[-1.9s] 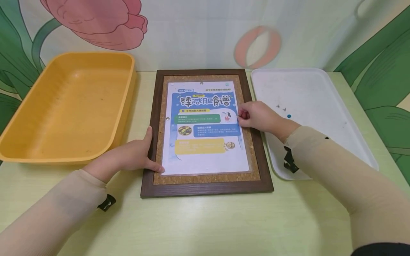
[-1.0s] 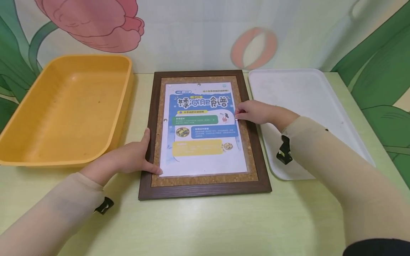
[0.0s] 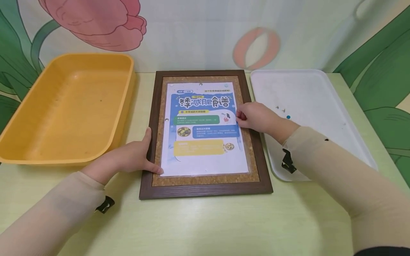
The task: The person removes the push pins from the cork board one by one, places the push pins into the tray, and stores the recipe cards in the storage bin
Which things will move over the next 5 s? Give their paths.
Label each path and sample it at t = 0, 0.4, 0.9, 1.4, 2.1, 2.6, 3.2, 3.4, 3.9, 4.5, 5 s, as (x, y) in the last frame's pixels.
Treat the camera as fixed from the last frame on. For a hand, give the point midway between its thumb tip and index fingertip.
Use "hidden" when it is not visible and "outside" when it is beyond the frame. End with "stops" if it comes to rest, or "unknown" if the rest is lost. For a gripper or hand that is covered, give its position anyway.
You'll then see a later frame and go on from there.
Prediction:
silver push pin: (237, 117) (237, 118) (237, 118) (237, 118) (238, 117) (240, 116) (255, 116) (261, 115) (278, 117) (285, 117) (284, 117)
right hand: (235, 122) (236, 122) (236, 122) (235, 120) (236, 119) (240, 116) (254, 117) (260, 117) (274, 118) (280, 118) (280, 118)

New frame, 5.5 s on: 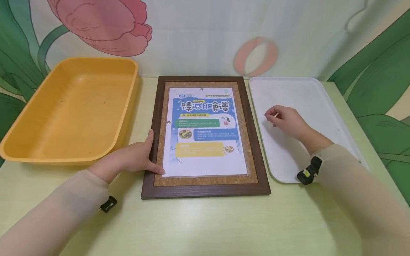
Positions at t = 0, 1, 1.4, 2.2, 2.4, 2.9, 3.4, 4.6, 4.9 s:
right hand: (262, 118) (188, 118) (175, 121) (172, 125) stops

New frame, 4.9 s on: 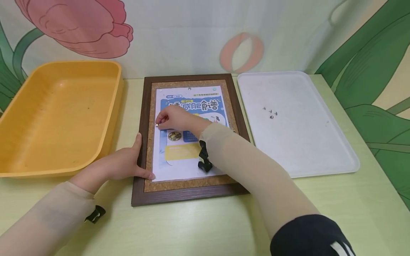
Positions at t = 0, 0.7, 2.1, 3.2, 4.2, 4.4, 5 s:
silver push pin: (157, 125) (156, 124) (156, 125) (166, 122) (213, 116) (218, 116) (232, 116)
right hand: (161, 127) (162, 126) (162, 126) (169, 123) (213, 119) (218, 119) (231, 118)

